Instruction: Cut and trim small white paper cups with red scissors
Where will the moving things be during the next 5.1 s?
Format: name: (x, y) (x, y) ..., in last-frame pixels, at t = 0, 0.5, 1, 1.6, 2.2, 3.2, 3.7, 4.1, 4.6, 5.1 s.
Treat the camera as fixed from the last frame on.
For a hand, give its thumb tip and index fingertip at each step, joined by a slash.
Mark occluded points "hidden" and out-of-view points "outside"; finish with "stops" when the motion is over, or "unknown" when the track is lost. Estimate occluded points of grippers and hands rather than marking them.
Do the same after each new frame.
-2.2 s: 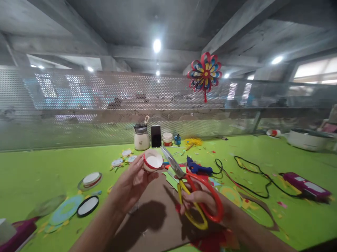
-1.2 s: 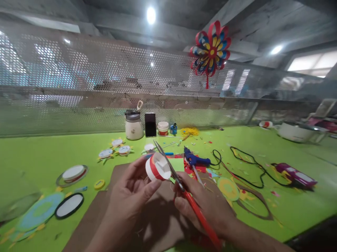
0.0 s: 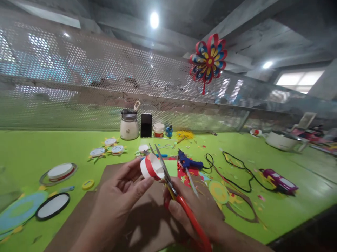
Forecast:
white paper cup with red band: (152, 167) (154, 169) (154, 169) (151, 168) (149, 166) (148, 169) (149, 170) (148, 171) (149, 173) (149, 175)
left hand: (154, 176)/(147, 159) (158, 181)/(147, 159) (157, 183)/(149, 159) (155, 177)/(146, 159) (151, 174)/(145, 157) (143, 169)/(149, 160) (146, 166)/(154, 165) (145, 166)/(153, 164) (145, 164)/(155, 166) (145, 167)/(151, 169)
right hand: (165, 205)/(166, 197) (166, 208)/(165, 194) (168, 206)/(168, 200) (168, 204)/(170, 202) (168, 205)/(166, 198) (168, 207)/(167, 199) (167, 211)/(163, 191) (166, 211)/(164, 190) stops

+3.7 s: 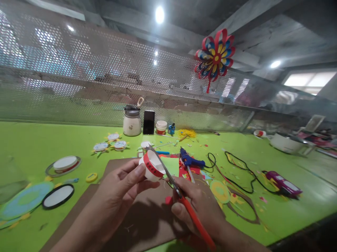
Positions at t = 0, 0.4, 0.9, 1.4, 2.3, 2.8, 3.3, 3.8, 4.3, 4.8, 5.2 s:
left hand: (149, 161)/(158, 161) (148, 161)/(157, 160) (148, 160)/(158, 162) (148, 162)/(155, 165) (154, 166)/(159, 161) (150, 167)/(157, 158) (147, 165)/(155, 164) (148, 164)/(154, 163) (145, 161)/(153, 160) (154, 173)/(152, 156) (151, 167)/(152, 156)
right hand: (168, 206)/(165, 187) (168, 206)/(166, 186) (168, 207)/(165, 186) (168, 207)/(165, 184) (169, 201)/(167, 188) (169, 205)/(166, 187) (169, 205)/(168, 192) (167, 207)/(165, 188) (168, 203)/(166, 191) (167, 205)/(170, 196) (168, 205)/(168, 195)

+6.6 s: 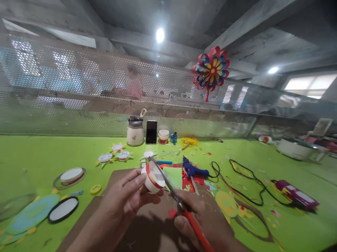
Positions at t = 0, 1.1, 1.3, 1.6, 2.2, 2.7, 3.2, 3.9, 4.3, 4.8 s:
left hand: (150, 172)/(160, 171) (149, 173)/(157, 174) (150, 171)/(158, 171) (161, 181)/(153, 166) (161, 181)/(156, 171) (158, 179)/(156, 173) (152, 173)/(156, 173) (156, 176)/(163, 172) (151, 174)/(160, 177) (154, 175)/(161, 179)
right hand: (174, 220)/(170, 207) (172, 218)/(168, 206) (172, 217)/(172, 211) (172, 214)/(172, 209) (171, 218)/(168, 204) (172, 220)/(171, 211) (172, 220)/(171, 215) (172, 219)/(170, 203) (174, 219)/(168, 203) (173, 223)/(167, 202)

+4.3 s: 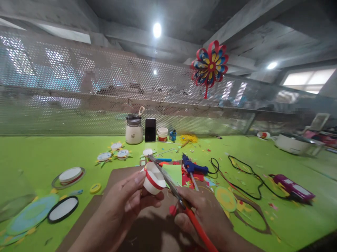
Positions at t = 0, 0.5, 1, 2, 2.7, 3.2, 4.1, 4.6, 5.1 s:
white paper cup with red band: (153, 178) (155, 181) (153, 180) (157, 173) (156, 173) (158, 175) (160, 177) (157, 175) (154, 173)
left hand: (150, 172)/(159, 175) (152, 173)/(160, 177) (149, 171)/(157, 176) (159, 179)/(155, 166) (157, 174)/(158, 168) (160, 179)/(158, 167) (164, 183)/(158, 167) (161, 179)/(158, 168) (153, 174)/(156, 168)
right hand: (174, 215)/(168, 200) (173, 219)/(167, 199) (173, 219)/(167, 199) (171, 212)/(169, 200) (173, 214)/(171, 206) (176, 218)/(168, 201) (175, 213)/(174, 207) (174, 215)/(174, 208) (173, 215)/(171, 207)

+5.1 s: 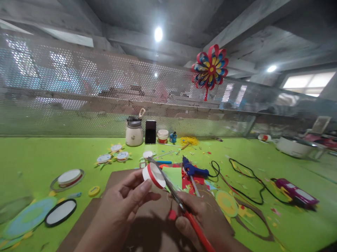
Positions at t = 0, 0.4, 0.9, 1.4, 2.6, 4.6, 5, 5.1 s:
white paper cup with red band: (154, 176) (156, 179) (155, 179) (157, 183) (153, 184) (148, 179) (141, 169) (134, 167)
red and yellow handled scissors: (180, 203) (180, 204) (180, 204) (181, 205) (180, 206) (184, 194) (174, 201) (170, 203)
left hand: (153, 178)/(156, 171) (154, 176)/(160, 173) (154, 175)/(161, 173) (153, 175)/(163, 175) (151, 180)/(154, 178) (145, 178)/(154, 173) (142, 173)/(135, 155) (143, 171)/(131, 152)
right hand: (173, 221)/(171, 212) (172, 226)/(171, 210) (172, 224)/(173, 214) (172, 226)/(173, 214) (173, 226)/(172, 212) (179, 204)/(173, 195) unknown

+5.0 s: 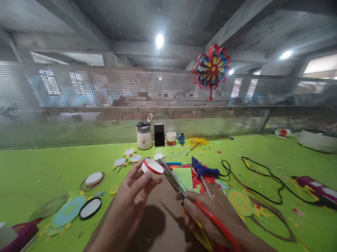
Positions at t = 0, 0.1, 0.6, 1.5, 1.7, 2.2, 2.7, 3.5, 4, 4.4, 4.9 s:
white paper cup with red band: (153, 169) (147, 166) (141, 166) (152, 172) (153, 172) (160, 174) stops
red and yellow handled scissors: (184, 197) (181, 199) (169, 213) (199, 198) (193, 194) (193, 196) (195, 198) (195, 198) (196, 197) stops
left hand: (154, 171)/(147, 156) (155, 170)/(143, 154) (138, 168)/(139, 158) (150, 173)/(152, 167) (150, 170)/(153, 166) (158, 173)/(161, 169) stops

